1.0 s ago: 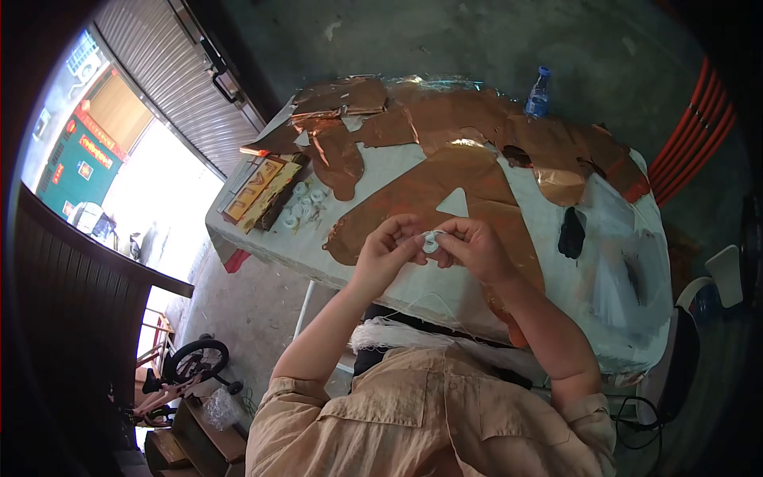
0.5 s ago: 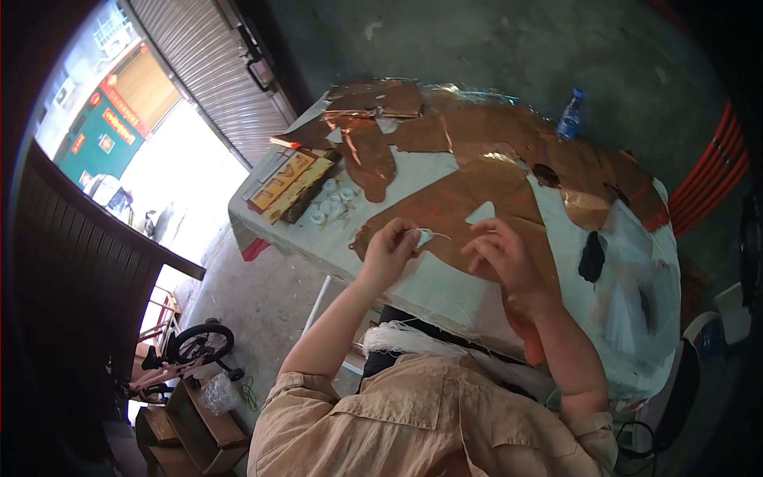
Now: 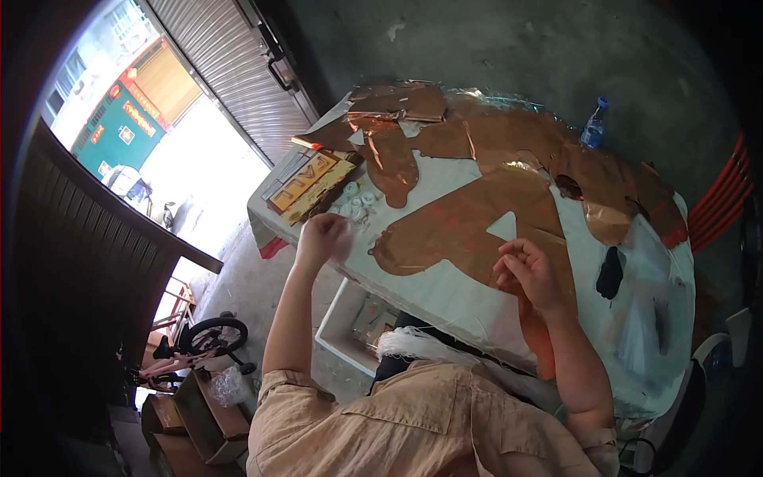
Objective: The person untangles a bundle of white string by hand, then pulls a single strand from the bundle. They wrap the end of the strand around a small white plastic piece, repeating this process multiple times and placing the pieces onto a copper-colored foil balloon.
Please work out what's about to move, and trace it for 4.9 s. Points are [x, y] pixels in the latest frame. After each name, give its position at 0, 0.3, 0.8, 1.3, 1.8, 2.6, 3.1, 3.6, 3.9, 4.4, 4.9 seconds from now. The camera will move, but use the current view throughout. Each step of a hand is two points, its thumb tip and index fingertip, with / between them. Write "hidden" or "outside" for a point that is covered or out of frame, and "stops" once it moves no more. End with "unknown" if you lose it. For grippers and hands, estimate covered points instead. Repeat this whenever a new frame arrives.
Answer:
strand of white string: hidden hidden hidden [485, 320] [544, 278] [486, 229] [415, 285] [473, 284] [479, 261] [493, 250] [496, 282]
left hand: [343, 223]/[340, 220] [335, 230]/[332, 224] [421, 320]/[424, 314] [474, 318]/[474, 313] [536, 308]/[547, 313] [254, 214]/[263, 233] [188, 202]/[190, 224] [467, 292]/[467, 277] [465, 265]/[462, 262] [488, 276]/[491, 278] [486, 273]/[486, 279]
right hand: [508, 256]/[502, 253] [505, 259]/[501, 255] [502, 264]/[497, 259] [495, 324]/[495, 323] [580, 228]/[568, 237] [709, 264]/[702, 250] [613, 311]/[608, 310] [482, 289]/[481, 289] [496, 261]/[489, 277] [500, 259]/[490, 259] [503, 301]/[492, 303]

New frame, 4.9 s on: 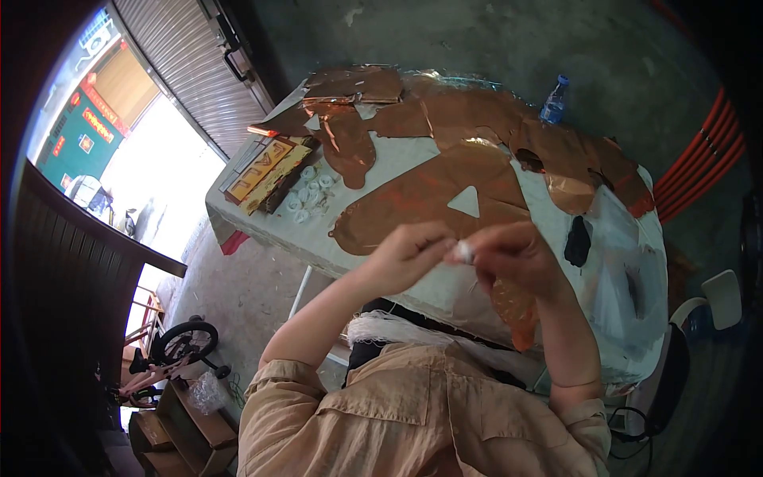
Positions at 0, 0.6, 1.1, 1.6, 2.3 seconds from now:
strand of white string: [463, 250] [464, 234] [456, 234] [451, 242] [394, 228]
left hand: [451, 243]/[452, 249] [456, 252]/[456, 258] [450, 254]/[448, 255] [440, 253]/[437, 247] [389, 226]/[383, 224]
right hand: [472, 268]/[461, 271] [474, 245]/[461, 247] [467, 237]/[453, 237] [458, 248]/[454, 247] [487, 217]/[469, 220]

